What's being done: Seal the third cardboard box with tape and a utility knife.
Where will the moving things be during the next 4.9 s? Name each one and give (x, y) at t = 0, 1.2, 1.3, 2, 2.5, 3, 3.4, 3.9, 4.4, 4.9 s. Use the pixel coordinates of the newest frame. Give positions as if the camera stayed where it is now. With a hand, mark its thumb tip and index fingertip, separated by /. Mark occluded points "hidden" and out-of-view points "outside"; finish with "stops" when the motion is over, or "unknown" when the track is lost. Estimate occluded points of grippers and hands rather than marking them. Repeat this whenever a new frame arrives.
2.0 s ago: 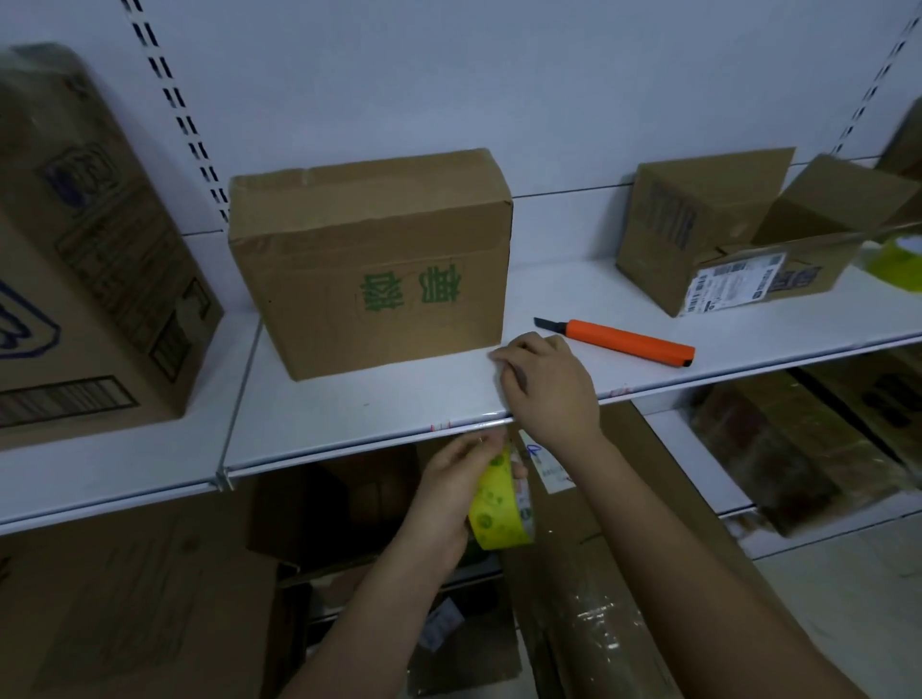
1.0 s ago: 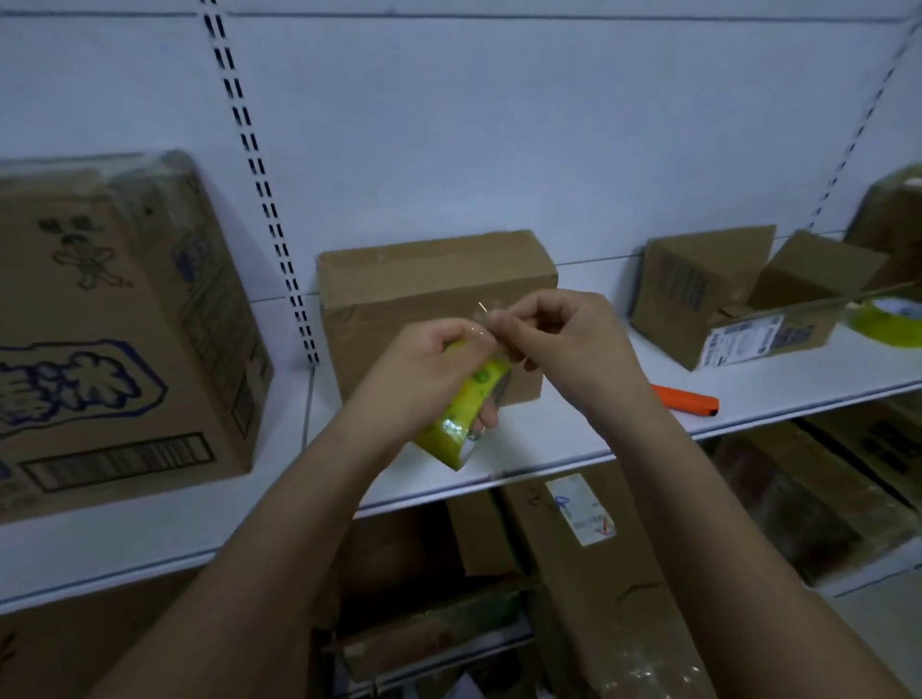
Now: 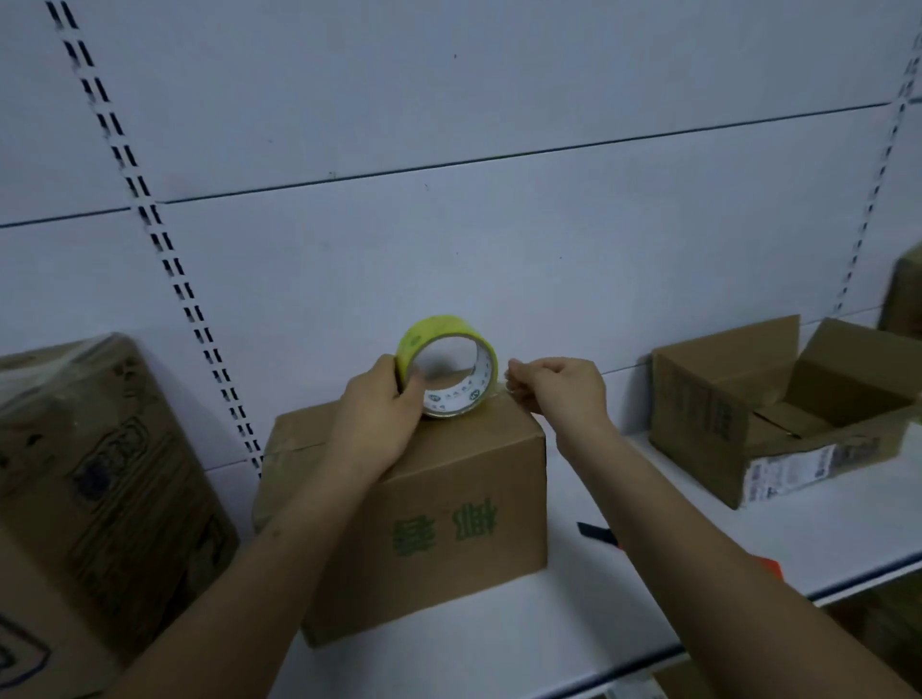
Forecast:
cardboard box with green characters: (415, 512) (415, 512) (415, 512) (415, 512) (415, 512) (435, 508) (414, 538) (369, 592) (324, 591) (394, 560)
yellow-green tape roll: (448, 366) (451, 376) (476, 369) (223, 473) (285, 534) (285, 543) (212, 636) outside outside outside
left hand: (411, 362)/(402, 390) (412, 372)/(410, 382) (436, 367)/(433, 374) (187, 455)/(240, 392) (248, 526)/(281, 461) (262, 528)/(288, 457) (245, 531)/(272, 508) (291, 619)/(309, 602) (334, 641)/(340, 640) (447, 627)/(441, 626)
right hand: (513, 365)/(511, 384) (516, 378)/(505, 382) (534, 381)/(525, 370) (541, 375)/(549, 386) (526, 384)/(539, 376) (331, 514)/(350, 428) (294, 514)/(345, 468) (335, 548)/(323, 500) (302, 594)/(283, 522) (522, 480)/(524, 427)

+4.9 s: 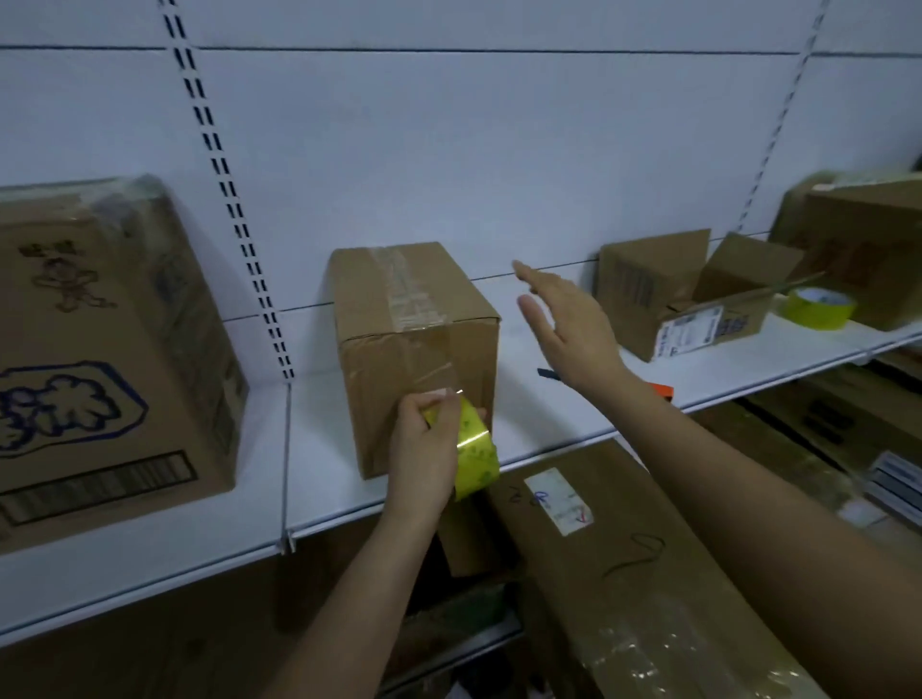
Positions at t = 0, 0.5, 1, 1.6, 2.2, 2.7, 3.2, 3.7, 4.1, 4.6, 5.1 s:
cardboard box with green characters: (412, 353) (412, 353) (412, 353) (412, 353) (412, 353) (412, 353) (412, 353) (412, 353) (412, 353) (427, 353) (446, 320)
yellow-green tape roll: (468, 447) (475, 448) (472, 464) (608, 477) (630, 496) (605, 486) (582, 480) stops
orange utility knife: (655, 389) (598, 330) (545, 377) (603, 389) (639, 387) stops
left hand: (463, 386)/(455, 393) (457, 396)/(461, 397) (453, 407)/(453, 409) (565, 435)/(565, 443) (584, 463)/(587, 463) (565, 464)/(563, 465) (536, 468)/(522, 469) (441, 318)/(434, 303) (414, 305)/(420, 292) (387, 273)/(351, 286) (434, 274)/(368, 276)
right hand: (515, 299)/(514, 271) (608, 355)/(596, 310) (562, 383)/(530, 351) (588, 393)/(579, 379) (566, 436)/(562, 436) (547, 432)/(544, 433) (540, 425)/(539, 400) (455, 321)/(443, 297) (458, 316)/(441, 310) (452, 302)/(459, 260) (462, 289)/(501, 260)

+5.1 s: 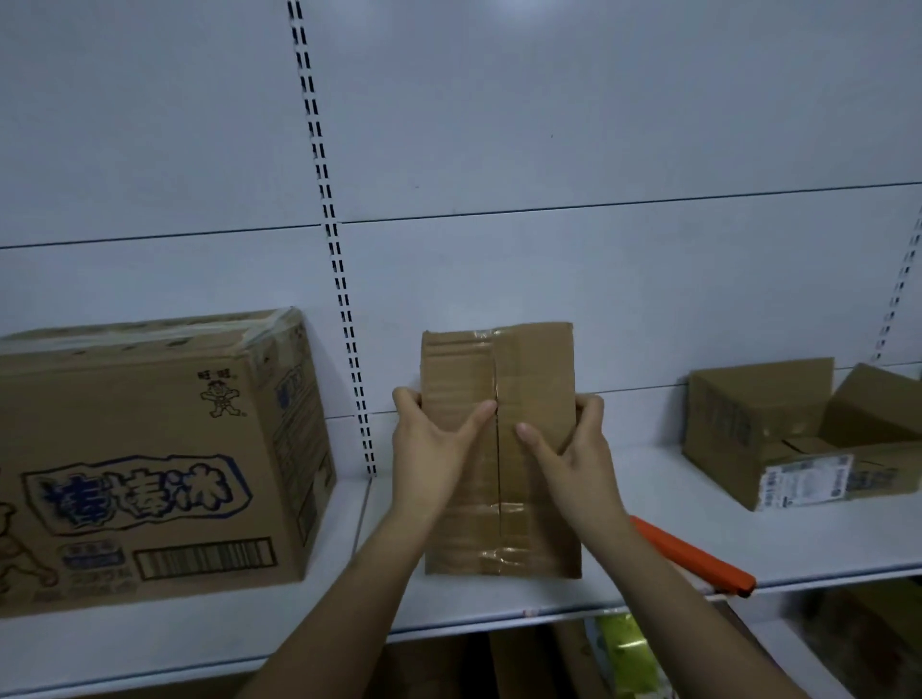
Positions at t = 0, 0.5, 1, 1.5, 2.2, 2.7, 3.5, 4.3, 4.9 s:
cardboard box with green characters: (498, 450) (490, 453) (486, 443) (427, 435) (457, 438) (453, 427) (460, 449) (509, 480) (509, 480)
yellow-green tape roll: (625, 653) (625, 653) (625, 653) (625, 653) (625, 653) (625, 653) (625, 653) (625, 653) (633, 680)
left hand: (492, 405)/(435, 400) (494, 387)/(484, 339) (495, 405)/(482, 367) (382, 395)/(348, 389) (399, 435)/(329, 394) (372, 405)/(339, 394) (371, 386)/(365, 355) (593, 634)/(589, 635) (615, 611)/(623, 642)
right hand: (516, 422)/(559, 395) (527, 396)/(544, 343) (492, 532)/(524, 491) (490, 514)/(510, 494) (514, 415)/(553, 359) (525, 438)/(538, 398) (529, 473)/(527, 419) (657, 589)/(623, 562) (669, 594)/(627, 563)

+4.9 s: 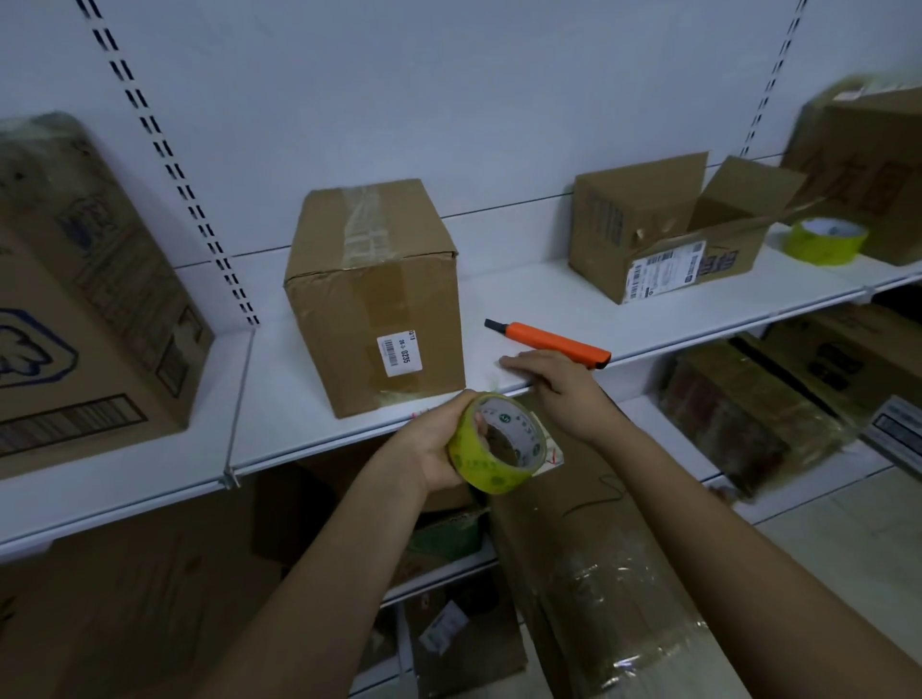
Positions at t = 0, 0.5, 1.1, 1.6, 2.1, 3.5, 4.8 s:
cardboard box with green characters: (377, 295) (377, 295) (377, 295) (377, 295) (377, 295) (392, 283) (425, 276)
yellow-green tape roll: (497, 442) (503, 451) (456, 397) (238, 307) (168, 287) (311, 314) (404, 335)
orange utility knife: (550, 343) (550, 343) (550, 343) (550, 343) (550, 343) (550, 343) (576, 335)
left hand: (491, 399)/(495, 420) (505, 392)/(508, 401) (480, 337)/(479, 326) (294, 304)/(307, 229) (238, 283)/(241, 257) (370, 296)/(378, 242) (460, 313)/(449, 323)
right hand: (541, 380)/(507, 362) (478, 378)/(501, 387) (482, 298)/(492, 314) (426, 212)/(426, 238) (519, 233)/(514, 246) (414, 246)/(417, 221) (582, 332)/(590, 330)

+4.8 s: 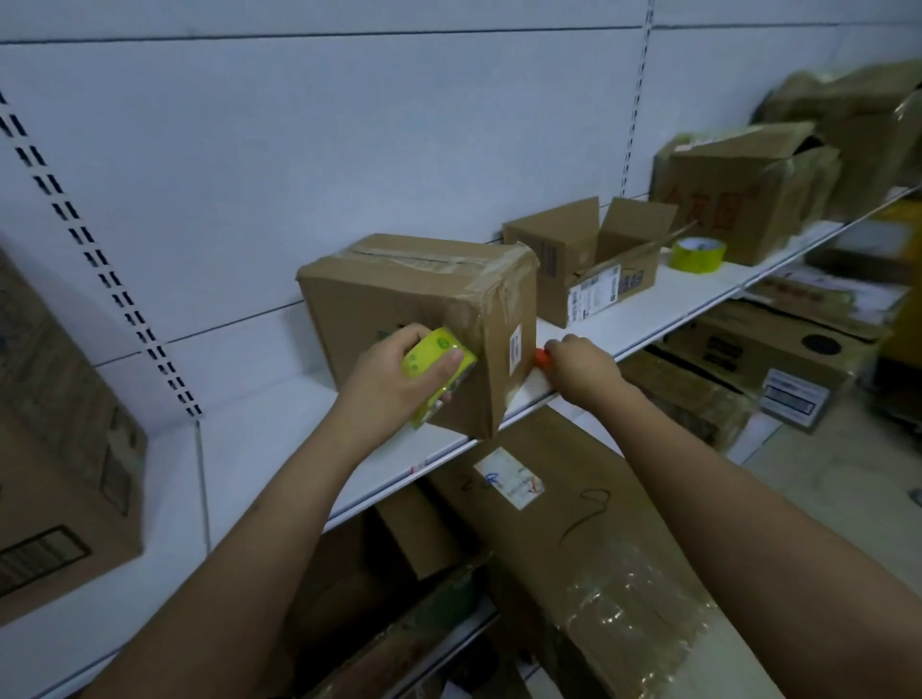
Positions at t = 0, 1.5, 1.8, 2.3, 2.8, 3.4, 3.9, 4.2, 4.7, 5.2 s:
cardboard box with green characters: (425, 329) (425, 329) (425, 329) (407, 334) (381, 345) (380, 346) (324, 343) (332, 334) (325, 336) (307, 368)
yellow-green tape roll: (438, 375) (491, 362) (467, 379) (339, 369) (337, 405) (246, 367) (119, 374) (332, 331) (318, 389) (227, 357)
orange utility knife: (545, 359) (556, 328) (614, 293) (551, 221) (488, 210) (477, 167) (451, 168) (486, 340) (535, 312) (535, 312)
left hand: (465, 350)/(450, 362) (513, 329)/(506, 328) (484, 347)/(483, 347) (345, 334)/(337, 329) (374, 351)/(345, 351) (312, 335)/(274, 322) (187, 335)/(137, 329) (352, 297)/(327, 287) (330, 350)/(314, 348) (261, 340)/(246, 331)
right hand: (548, 356)/(552, 353) (559, 359)/(564, 330) (603, 325)/(599, 308) (520, 278)/(507, 293) (468, 263)/(465, 281) (441, 249)/(431, 242) (394, 281)/(387, 278) (496, 361)/(495, 342) (394, 298)/(392, 274) (313, 278)/(300, 292)

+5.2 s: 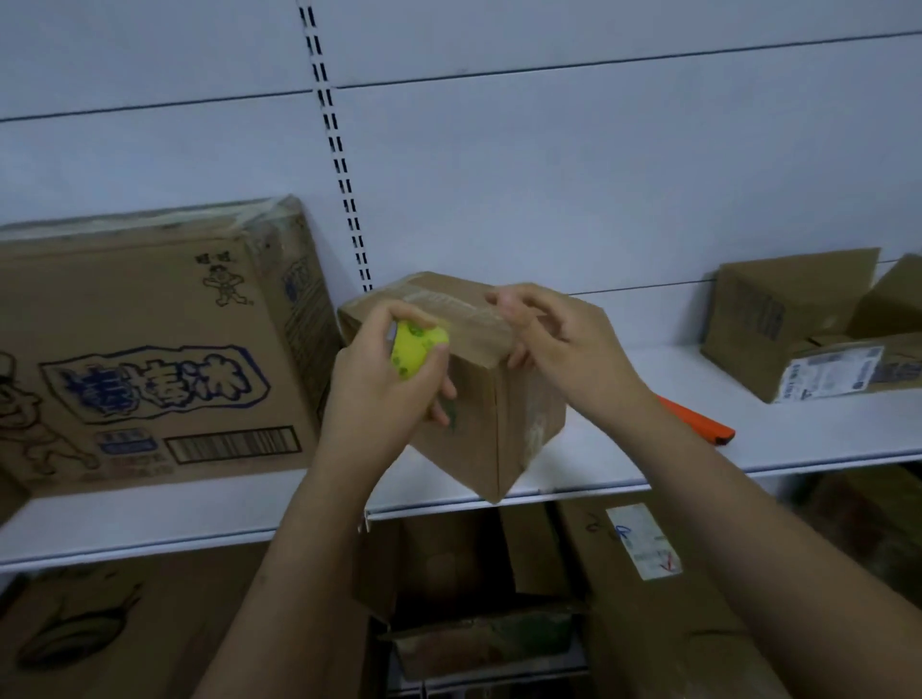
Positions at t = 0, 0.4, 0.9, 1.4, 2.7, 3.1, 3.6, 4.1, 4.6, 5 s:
cardboard box with green characters: (468, 378) (467, 350) stops
yellow-green tape roll: (413, 350) (431, 356) (416, 399) (452, 428) (449, 429) (478, 425) (554, 404) (523, 413) stops
orange utility knife: (689, 418) (689, 418) (689, 418) (689, 418) (689, 418) (689, 418) (656, 249) (553, 271) (591, 403) (592, 401)
left hand: (441, 343)/(432, 334) (485, 331)/(471, 303) (478, 368)/(460, 283) (485, 376)/(485, 316) (488, 386)/(492, 320) (502, 378)/(461, 311) (583, 368)/(523, 339) (540, 371)/(539, 376) (539, 371)/(537, 384) (540, 373)/(540, 385)
right hand: (495, 301)/(482, 307) (443, 291)/(467, 301) (589, 259)/(603, 282) (571, 287)/(580, 301) (525, 298)/(492, 271) (587, 339)/(600, 307) (610, 279)/(622, 293) (550, 302)/(564, 286) (594, 434)/(595, 398) (587, 423)/(593, 394)

